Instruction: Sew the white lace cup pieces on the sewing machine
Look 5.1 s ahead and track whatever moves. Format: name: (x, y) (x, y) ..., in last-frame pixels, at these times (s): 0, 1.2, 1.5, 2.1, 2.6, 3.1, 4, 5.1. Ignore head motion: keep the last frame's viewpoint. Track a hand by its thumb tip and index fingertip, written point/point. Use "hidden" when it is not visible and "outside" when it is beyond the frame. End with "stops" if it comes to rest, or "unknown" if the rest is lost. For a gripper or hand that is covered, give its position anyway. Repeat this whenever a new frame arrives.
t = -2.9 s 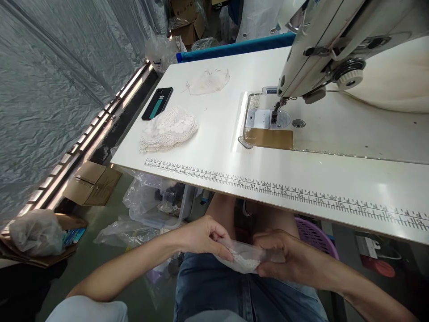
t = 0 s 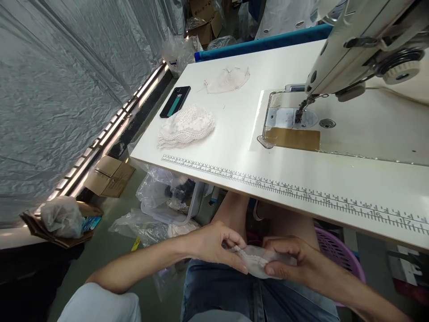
white lace cup piece: (261, 262) (249, 260) (252, 265) (254, 261) (273, 244) (305, 260) (296, 259) (293, 259)
white lace cup piece: (257, 262) (240, 260) (242, 264) (244, 261) (227, 227) (217, 147) stops
left hand: (253, 276)/(253, 263) (235, 259)/(234, 256) (233, 265)/(232, 259) (258, 267)/(249, 263) (258, 210)/(230, 216) (336, 268)/(327, 213) (322, 272)/(294, 262) (336, 272)/(312, 271)
right hand: (261, 268)/(269, 276) (261, 275)/(265, 280) (268, 280)/(264, 282) (266, 274)/(266, 266) (300, 234)/(297, 253) (340, 253)/(328, 265) (340, 249)/(328, 256) (334, 266)/(324, 275)

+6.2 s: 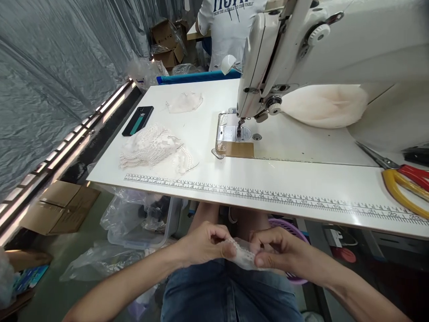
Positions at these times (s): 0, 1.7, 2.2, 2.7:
white lace cup piece: (245, 254) (225, 184) (232, 163) (230, 143)
left hand: (244, 251)/(232, 258) (253, 165)/(240, 166) (232, 145)/(233, 151) (229, 135)/(234, 135)
right hand: (252, 262)/(258, 269) (276, 190)/(250, 174) (252, 142)/(241, 150) (248, 145)/(240, 143)

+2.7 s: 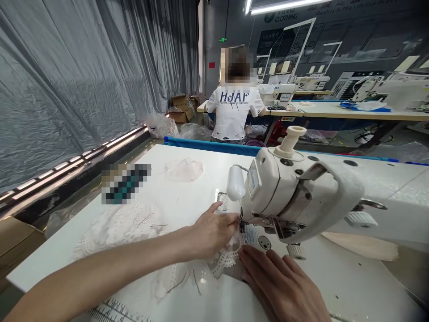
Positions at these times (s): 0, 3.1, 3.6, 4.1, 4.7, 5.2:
white lace cup piece: (227, 250) hidden hidden hidden hidden outside
white lace cup piece: (180, 276) (180, 276) (174, 270) outside outside outside
left hand: (226, 235)/(232, 236) (138, 241)/(143, 229) (147, 276)/(143, 280) unknown

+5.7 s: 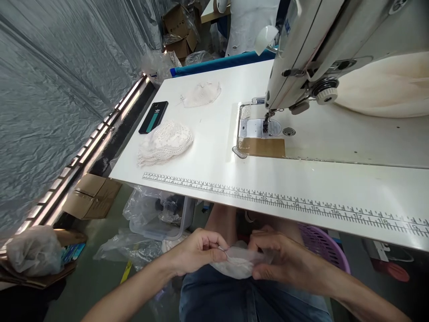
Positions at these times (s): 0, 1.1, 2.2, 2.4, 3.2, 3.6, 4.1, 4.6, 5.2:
white lace cup piece: (238, 262) (237, 263) (226, 266) (234, 266) (236, 262) (233, 266) (230, 268) (215, 269) (222, 258)
white lace cup piece: (234, 263) (234, 264) (224, 267) (233, 266) (233, 265) (230, 268) (227, 270) (216, 266) (224, 258)
left hand: (234, 257)/(229, 258) (229, 266)/(229, 261) (214, 275)/(217, 262) (232, 283)/(231, 271) (224, 272)/(225, 267) (227, 279)/(227, 272) (221, 279)/(221, 273) (219, 238)/(215, 243) (207, 241)/(202, 210)
right hand: (248, 273)/(253, 269) (251, 279)/(259, 278) (240, 275)/(249, 280) (240, 274)/(249, 277) (251, 257)/(248, 254) (247, 270)/(238, 263) (244, 258)/(238, 267) (231, 267)/(225, 234) (220, 245)/(218, 256)

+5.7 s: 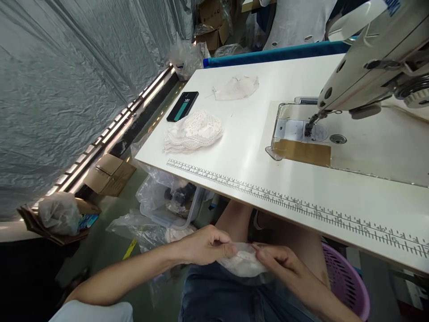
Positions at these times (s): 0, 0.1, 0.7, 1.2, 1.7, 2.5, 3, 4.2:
white lace cup piece: (241, 262) (243, 265) (245, 267) (240, 270) (238, 270) (244, 270) (241, 270) (240, 270)
left hand: (242, 251)/(228, 263) (245, 261)/(233, 266) (242, 264)/(241, 266) (235, 261)/(242, 264) (229, 273)/(240, 261) (245, 281)/(245, 273) (230, 275)/(243, 272) (243, 276)/(240, 270)
right hand: (255, 251)/(261, 278) (256, 253)/(255, 275) (253, 261)/(250, 261) (260, 258)/(258, 259) (257, 257)/(264, 265) (253, 269)/(256, 272) (251, 272)/(259, 277) (247, 269)/(254, 278)

